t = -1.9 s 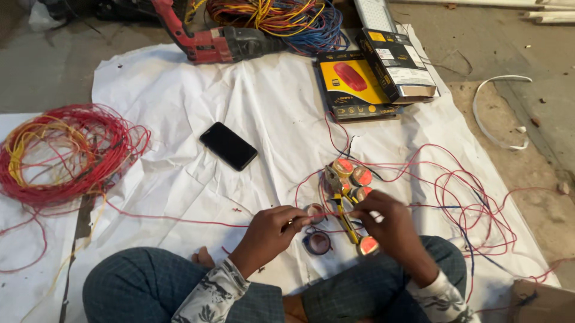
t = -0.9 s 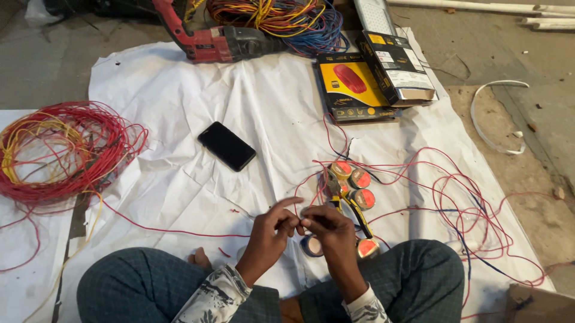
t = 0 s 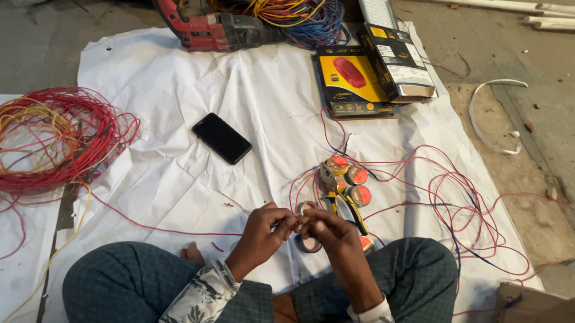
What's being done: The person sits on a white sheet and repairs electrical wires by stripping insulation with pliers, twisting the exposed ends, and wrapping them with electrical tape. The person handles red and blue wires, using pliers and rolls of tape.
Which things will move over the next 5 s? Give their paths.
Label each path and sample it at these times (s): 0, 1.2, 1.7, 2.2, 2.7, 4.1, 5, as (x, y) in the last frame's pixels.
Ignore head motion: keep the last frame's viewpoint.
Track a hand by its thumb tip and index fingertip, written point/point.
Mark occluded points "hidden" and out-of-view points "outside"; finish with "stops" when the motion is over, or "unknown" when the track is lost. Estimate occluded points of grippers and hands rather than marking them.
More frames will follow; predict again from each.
long red wire: (297, 223) (297, 225) (296, 229) (300, 230) (308, 228) (301, 234) (315, 235)
left hand: (296, 218)/(296, 226) (288, 213)/(293, 222) (289, 223)/(294, 221) (296, 225)/(293, 239) (296, 238)/(321, 217) (300, 229)/(296, 228) (307, 238)/(302, 237)
right hand: (313, 224)/(305, 212) (321, 219)/(320, 225) (309, 231)/(303, 234) (310, 232)/(314, 226) (311, 234)/(310, 232) (317, 237)/(302, 236) (324, 223)/(319, 233)

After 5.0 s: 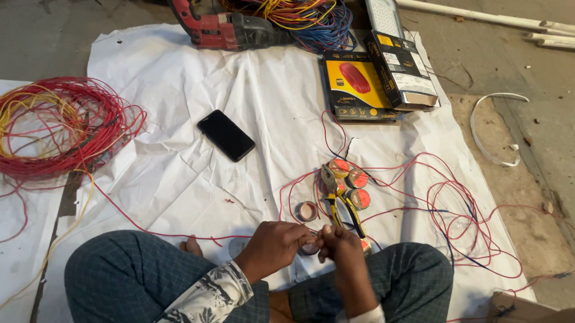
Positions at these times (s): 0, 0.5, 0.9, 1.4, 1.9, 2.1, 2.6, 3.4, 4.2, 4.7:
yellow and black pliers: (337, 199) (335, 193) (335, 222) (301, 237) (302, 236) (303, 237) (306, 235) (317, 219) (322, 219) (323, 234)
long red wire: (316, 237) (297, 209) (292, 198) (294, 200) (295, 206) (295, 207) (295, 208) (325, 196) (271, 161) (258, 179)
left hand: (310, 239)/(304, 238) (288, 211)/(293, 212) (278, 213)/(294, 197) (289, 204)/(295, 197) (292, 212)/(297, 206) (290, 212)/(296, 205) (284, 215)/(291, 202) (288, 246)/(284, 222) (296, 258)/(297, 227) (240, 195)/(254, 192)
right hand: (325, 226)/(320, 235) (332, 214)/(354, 197) (323, 202)/(325, 219) (295, 272)/(290, 235) (297, 270)/(286, 240) (297, 271)/(288, 242) (295, 265)/(291, 245) (305, 201)/(307, 205) (311, 217)/(316, 207) (313, 252)/(309, 229)

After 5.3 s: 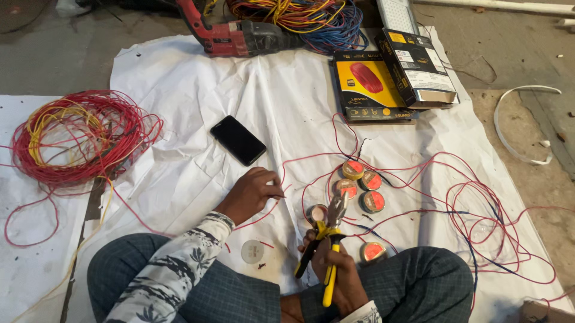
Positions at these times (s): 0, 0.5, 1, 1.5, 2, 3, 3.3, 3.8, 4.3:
yellow and black pliers: (327, 234) (315, 236) (312, 238) (316, 236) (312, 237) (318, 231) (333, 233) (321, 234) (321, 244)
long red wire: (281, 186) (303, 199) (304, 205) (302, 203) (302, 208) (301, 204) (308, 257) (308, 223) (303, 225)
left hand: (270, 197)/(278, 196) (301, 205)/(301, 205) (301, 209)/(302, 211) (286, 214)/(299, 208) (298, 215)/(300, 212) (294, 218)/(304, 219) (314, 301)/(323, 311) (327, 233)/(321, 215) (311, 230)/(305, 224)
right hand: (326, 258)/(313, 226) (309, 260)/(303, 234) (303, 262)/(300, 245) (312, 263)/(304, 236) (305, 265)/(299, 243) (319, 243)/(323, 218) (319, 250)/(321, 227) (313, 258)/(318, 235) (310, 262)/(309, 238)

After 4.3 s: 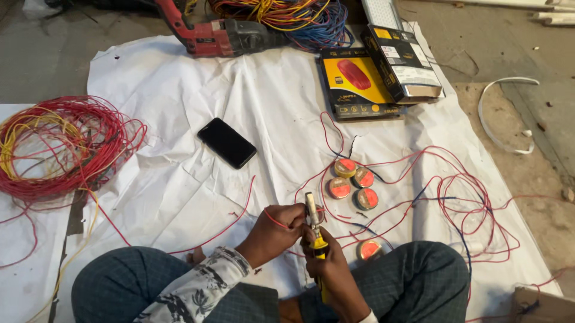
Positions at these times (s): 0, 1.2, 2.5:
yellow and black pliers: (317, 240) (329, 246) (350, 230)
long red wire: (298, 223) (313, 216) (294, 222)
left hand: (306, 227)/(300, 221) (314, 223)/(315, 221) (310, 218)/(278, 228)
right hand: (306, 259)/(305, 235) (326, 280)/(309, 249) (334, 250)/(339, 222)

